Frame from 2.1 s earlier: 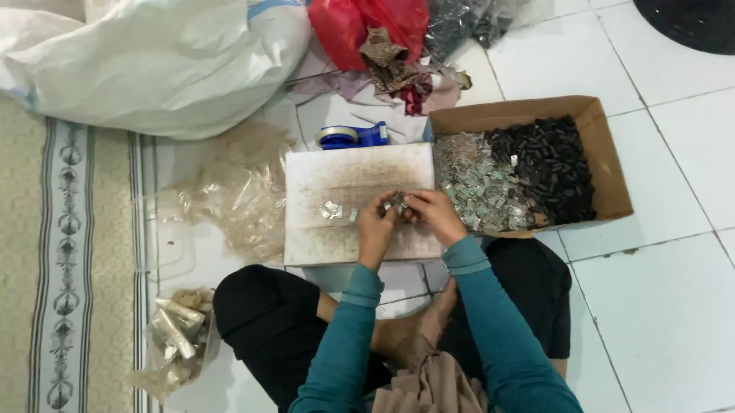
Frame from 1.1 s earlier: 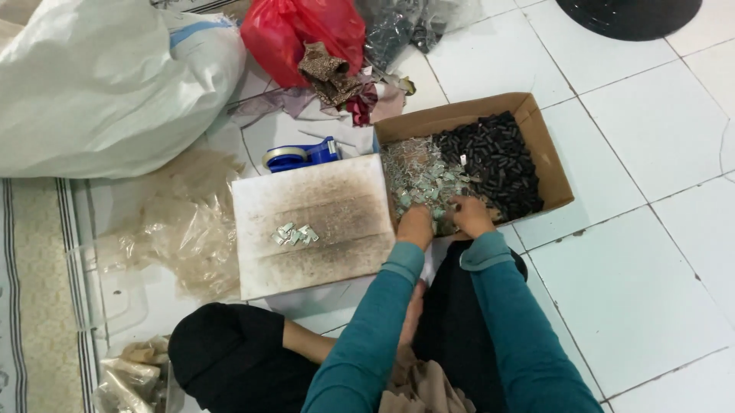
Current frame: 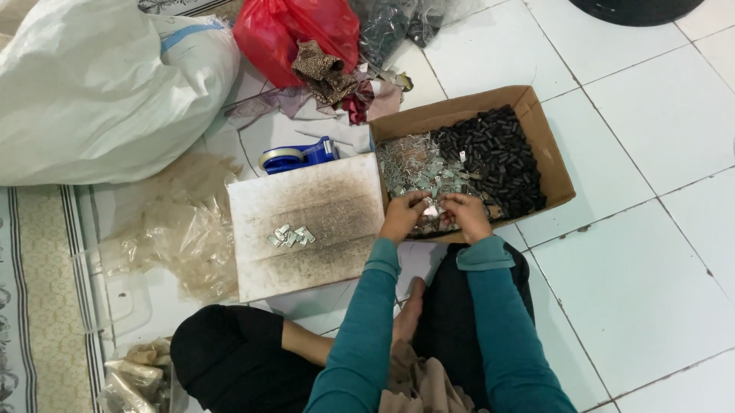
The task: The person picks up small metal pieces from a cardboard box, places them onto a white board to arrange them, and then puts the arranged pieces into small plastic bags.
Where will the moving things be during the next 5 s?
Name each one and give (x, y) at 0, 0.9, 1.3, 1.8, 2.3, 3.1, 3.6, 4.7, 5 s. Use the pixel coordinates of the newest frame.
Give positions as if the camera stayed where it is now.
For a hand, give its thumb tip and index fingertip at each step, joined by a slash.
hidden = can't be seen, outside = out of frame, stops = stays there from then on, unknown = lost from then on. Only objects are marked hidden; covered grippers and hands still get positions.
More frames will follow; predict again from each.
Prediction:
handful of small metal pieces: (431, 210) (435, 206) (433, 209) (427, 209) (427, 211) (426, 209) (427, 210) (291, 241) (285, 234)
left hand: (428, 203)/(429, 195) (436, 204)/(429, 193) (426, 206)/(427, 193) (416, 202)/(420, 191) (414, 208)/(422, 194) (419, 206)/(423, 193) (423, 201)/(423, 196) (285, 248)/(285, 229) (339, 223)/(344, 200)
right hand: (441, 204)/(441, 199) (441, 202)/(442, 197) (441, 201)/(438, 196) (443, 202)/(442, 188) (451, 194)/(449, 183) (440, 200)/(443, 187) (445, 200)/(448, 184) (305, 236)/(293, 227) (380, 197)/(372, 186)

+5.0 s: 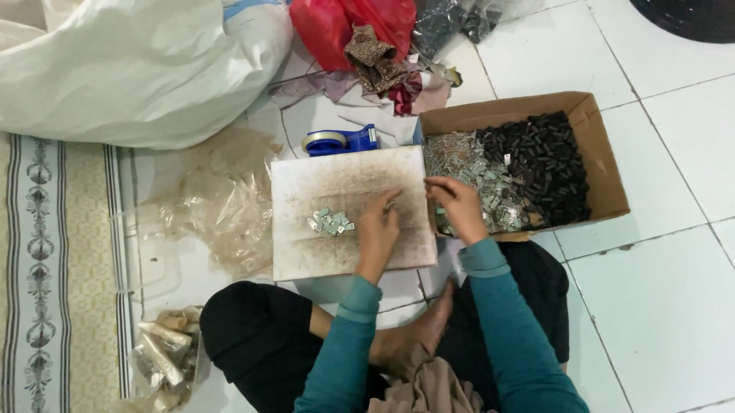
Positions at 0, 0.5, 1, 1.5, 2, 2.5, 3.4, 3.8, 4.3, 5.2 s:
handful of small metal pieces: hidden hidden (472, 209) (477, 196) (473, 200) (465, 203) (462, 193) (445, 202) (348, 211) (345, 212)
left hand: (391, 211)/(399, 189) (455, 219)/(454, 220) (468, 207)/(466, 201) (474, 192)/(474, 193) (470, 187)/(470, 189) (469, 187)/(472, 187) (463, 191)/(466, 189) (447, 200)/(447, 197) (336, 218)/(336, 204) (463, 216)/(460, 220)
right hand: (433, 190)/(425, 179) (479, 219)/(476, 204) (472, 213)/(469, 205) (485, 194)/(484, 186) (488, 197)/(483, 186) (472, 209)/(477, 208) (482, 199)/(488, 193) (484, 182)/(480, 179) (356, 212)/(346, 204) (488, 220)/(495, 211)

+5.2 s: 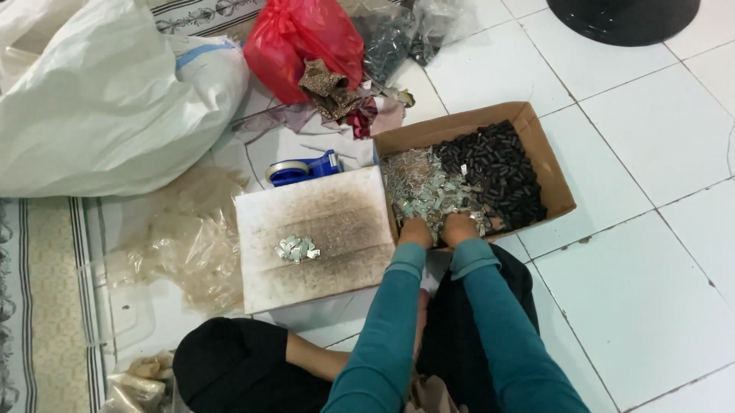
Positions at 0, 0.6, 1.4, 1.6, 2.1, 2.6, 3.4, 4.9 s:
handful of small metal pieces: hidden (431, 221) (428, 212) (432, 213) (432, 213) (430, 213) (409, 217) (315, 262)
left hand: (423, 232)/(422, 236) (422, 227)/(422, 225) (424, 209)/(428, 204) (426, 206)/(431, 203) (427, 206)/(431, 201) (430, 212)/(429, 199) (394, 221)/(397, 207) (197, 306)/(183, 292)
right hand: (447, 233)/(453, 224) (439, 221)/(431, 217) (433, 215)/(433, 196) (442, 206)/(440, 196) (456, 189)/(447, 191) (437, 229)/(437, 223) (431, 203)/(419, 200) (223, 241)/(225, 228)

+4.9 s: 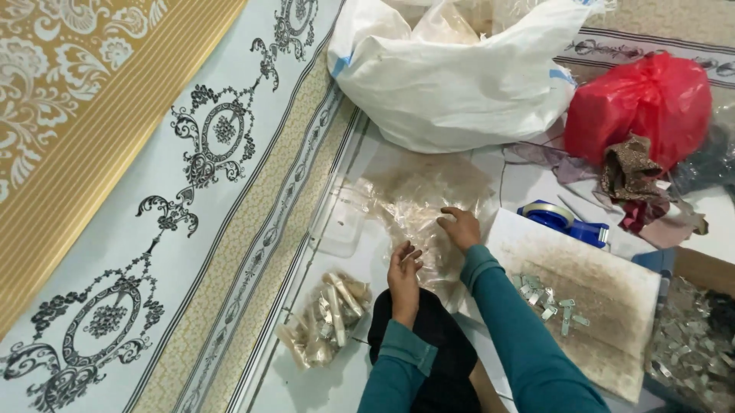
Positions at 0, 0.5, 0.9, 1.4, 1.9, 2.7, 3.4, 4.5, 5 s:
small clear plastic bag: (430, 225) (447, 220) (466, 296) (510, 368) (535, 377) (579, 390) (527, 303) (486, 283) (548, 290)
left hand: (411, 260)/(407, 241) (412, 254)/(418, 242) (397, 254)/(439, 255) (516, 339)/(532, 347) (541, 360)/(540, 343) (554, 368)/(556, 356) (503, 285)/(506, 275) (526, 290)/(529, 283) (529, 283)/(542, 269)
right hand: (439, 218)/(443, 209) (467, 193)/(468, 173) (481, 274)/(480, 255) (584, 337)/(569, 314) (583, 355)/(583, 344) (596, 386)/(593, 375) (553, 315)/(571, 303) (582, 301)/(580, 286) (520, 291)/(519, 291)

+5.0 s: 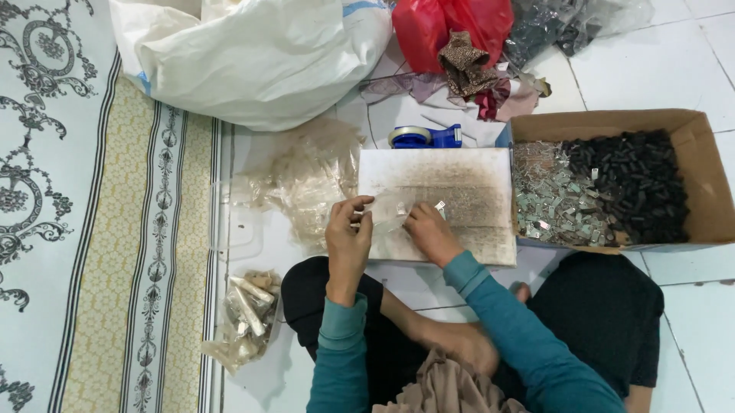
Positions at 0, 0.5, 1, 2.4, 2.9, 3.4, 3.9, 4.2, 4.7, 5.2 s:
small clear plastic bag: (386, 215) (383, 226) (372, 225) (366, 232) (369, 226) (372, 226) (367, 227) (381, 213) (373, 228) (367, 233)
left hand: (368, 216)/(373, 200) (390, 223)/(406, 209) (397, 223)/(410, 209) (390, 224)/(402, 207) (393, 226)/(404, 210) (405, 229)/(415, 213) (407, 224)/(415, 205) (369, 215)/(372, 188) (394, 220)/(400, 195) (407, 219)/(408, 197)
right hand: (403, 223)/(404, 223) (444, 215)/(441, 200) (451, 218)/(454, 211) (410, 291)/(415, 282) (429, 288)/(437, 288) (456, 229)/(455, 217) (436, 221)/(432, 205) (420, 200)/(411, 190) (432, 223)/(428, 228) (420, 214)/(407, 201)

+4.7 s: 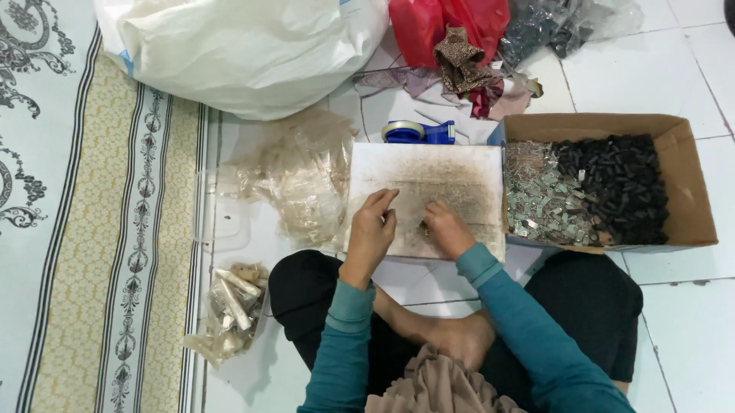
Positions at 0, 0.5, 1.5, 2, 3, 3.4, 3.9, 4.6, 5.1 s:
small clear plastic bag: (370, 220) (362, 226) (362, 218) (394, 205) (420, 200) (386, 193) (395, 207) (408, 185) (396, 197)
left hand: (391, 213)/(398, 187) (403, 212)/(405, 190) (417, 205)/(425, 180) (416, 201)/(425, 168) (406, 200)/(413, 168) (386, 181)/(397, 149) (423, 221)/(435, 196) (393, 173)/(408, 149) (419, 210)/(431, 190)
right hand: (427, 217)/(422, 222) (417, 208)/(404, 194) (438, 197)/(438, 188) (440, 224)/(445, 214) (457, 198)/(462, 186) (441, 217)/(448, 208) (456, 211)/(458, 202) (441, 219)/(441, 211) (438, 212)/(440, 203)

